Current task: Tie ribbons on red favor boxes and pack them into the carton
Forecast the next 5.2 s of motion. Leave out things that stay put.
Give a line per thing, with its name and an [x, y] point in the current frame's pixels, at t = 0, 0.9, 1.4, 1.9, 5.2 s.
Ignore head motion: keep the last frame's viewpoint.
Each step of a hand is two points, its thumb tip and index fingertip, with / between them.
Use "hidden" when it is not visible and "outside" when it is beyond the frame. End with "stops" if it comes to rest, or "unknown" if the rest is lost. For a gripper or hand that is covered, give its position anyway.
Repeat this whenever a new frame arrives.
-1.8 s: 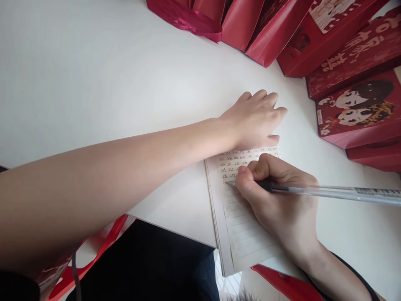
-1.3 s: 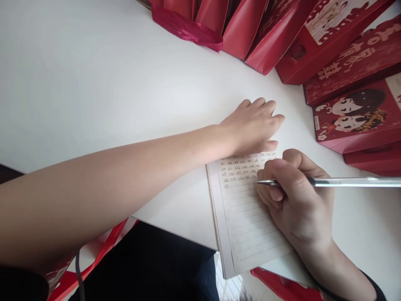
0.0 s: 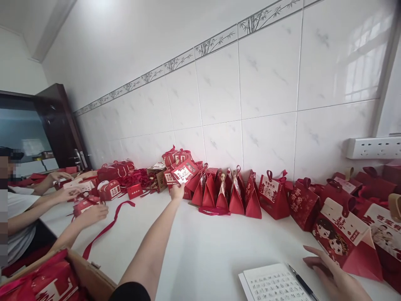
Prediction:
triangular red box with white flap: [184, 173] [180, 158] [273, 219] [295, 224] [302, 217]
left hand: [183, 182]/[180, 183] [166, 164]/[167, 164] [264, 202]/[261, 204] [308, 217]/[288, 212] unknown
right hand: [312, 265]/[306, 252] [310, 259]/[302, 256] [317, 253]/[307, 249] [307, 253]/[305, 231] [302, 263]/[297, 250]

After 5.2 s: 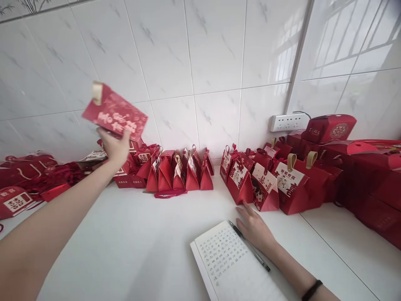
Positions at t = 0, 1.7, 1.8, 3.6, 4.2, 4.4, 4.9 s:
red favor box with ribbon bow: hidden hidden hidden hidden [250, 189] [249, 194] [241, 209]
right hand: [240, 218]/[237, 209] [242, 220]/[237, 212] [241, 220]/[237, 212] [237, 217]/[236, 213] [247, 214]/[271, 187] [252, 212]/[270, 186] [252, 232]/[258, 195]

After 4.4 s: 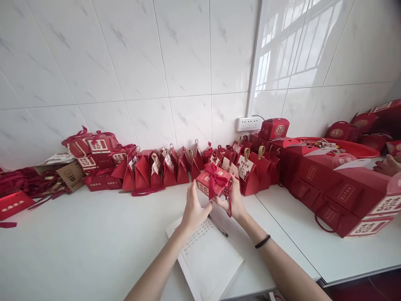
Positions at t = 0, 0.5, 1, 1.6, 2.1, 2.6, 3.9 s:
lined notebook: [206, 255] [197, 243] [174, 229] stops
red favor box with ribbon bow: [213, 181] [206, 194] [198, 258] [184, 264] [193, 265] [193, 263] [193, 267]
left hand: [213, 202]/[197, 180] [210, 291]/[209, 252] [170, 247]/[176, 243] [176, 282]/[177, 286] [189, 252]/[193, 257] [188, 253]/[187, 262] [187, 253]/[186, 264]
right hand: [215, 194]/[228, 173] [213, 209]/[218, 181] [229, 275]/[212, 231] [178, 284]/[169, 272] [188, 300]/outside outside [195, 237]/[196, 235]

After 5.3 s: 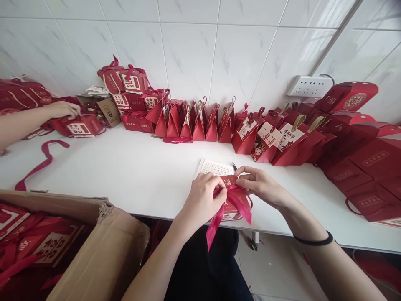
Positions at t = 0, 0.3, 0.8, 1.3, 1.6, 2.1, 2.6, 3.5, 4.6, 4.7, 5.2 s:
left hand: [223, 189]/[224, 194] [212, 184]/[211, 181] [210, 186]/[210, 184] [212, 184]/[214, 180] [210, 186]/[211, 179] [211, 185]/[214, 184] [212, 186]/[214, 186] [212, 197]/[218, 190] [216, 181]/[211, 190] stops
right hand: [234, 180]/[236, 181] [238, 176]/[237, 181] [240, 184]/[243, 194] [248, 187]/[248, 186] [220, 186]/[216, 182] [224, 187]/[219, 193] [228, 189]/[221, 190] [227, 187]/[226, 194] [211, 210]/[210, 208] [203, 217]/[200, 215] [210, 209]/[201, 204]

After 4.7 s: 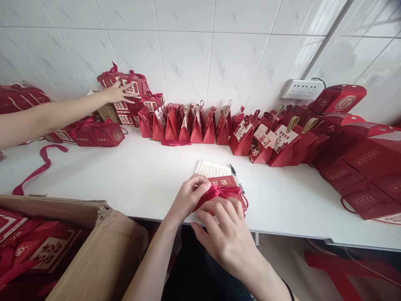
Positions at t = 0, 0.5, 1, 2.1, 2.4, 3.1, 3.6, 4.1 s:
red favor box with ribbon bow: [221, 194] [223, 195] [222, 197] [226, 204] [225, 202] stops
left hand: [211, 182]/[207, 191] [213, 182]/[206, 193] [216, 183]/[205, 190] [225, 198]/[225, 198] [224, 195]/[223, 194] [209, 187]/[204, 201] [210, 187]/[204, 198] [225, 228]/[227, 233]
right hand: [200, 217]/[198, 216] [207, 210]/[199, 205] [219, 224]/[210, 226] [235, 191]/[244, 191] [231, 183]/[238, 191] [238, 184]/[239, 185] [249, 196]/[243, 178] [226, 220]/[255, 184]

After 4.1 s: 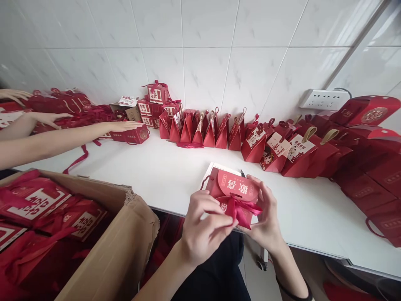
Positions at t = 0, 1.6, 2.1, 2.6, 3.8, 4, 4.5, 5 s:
clear pen with black grip: [243, 174] [243, 174] [243, 174] [247, 183] [248, 173] [252, 181] [248, 178] [249, 177]

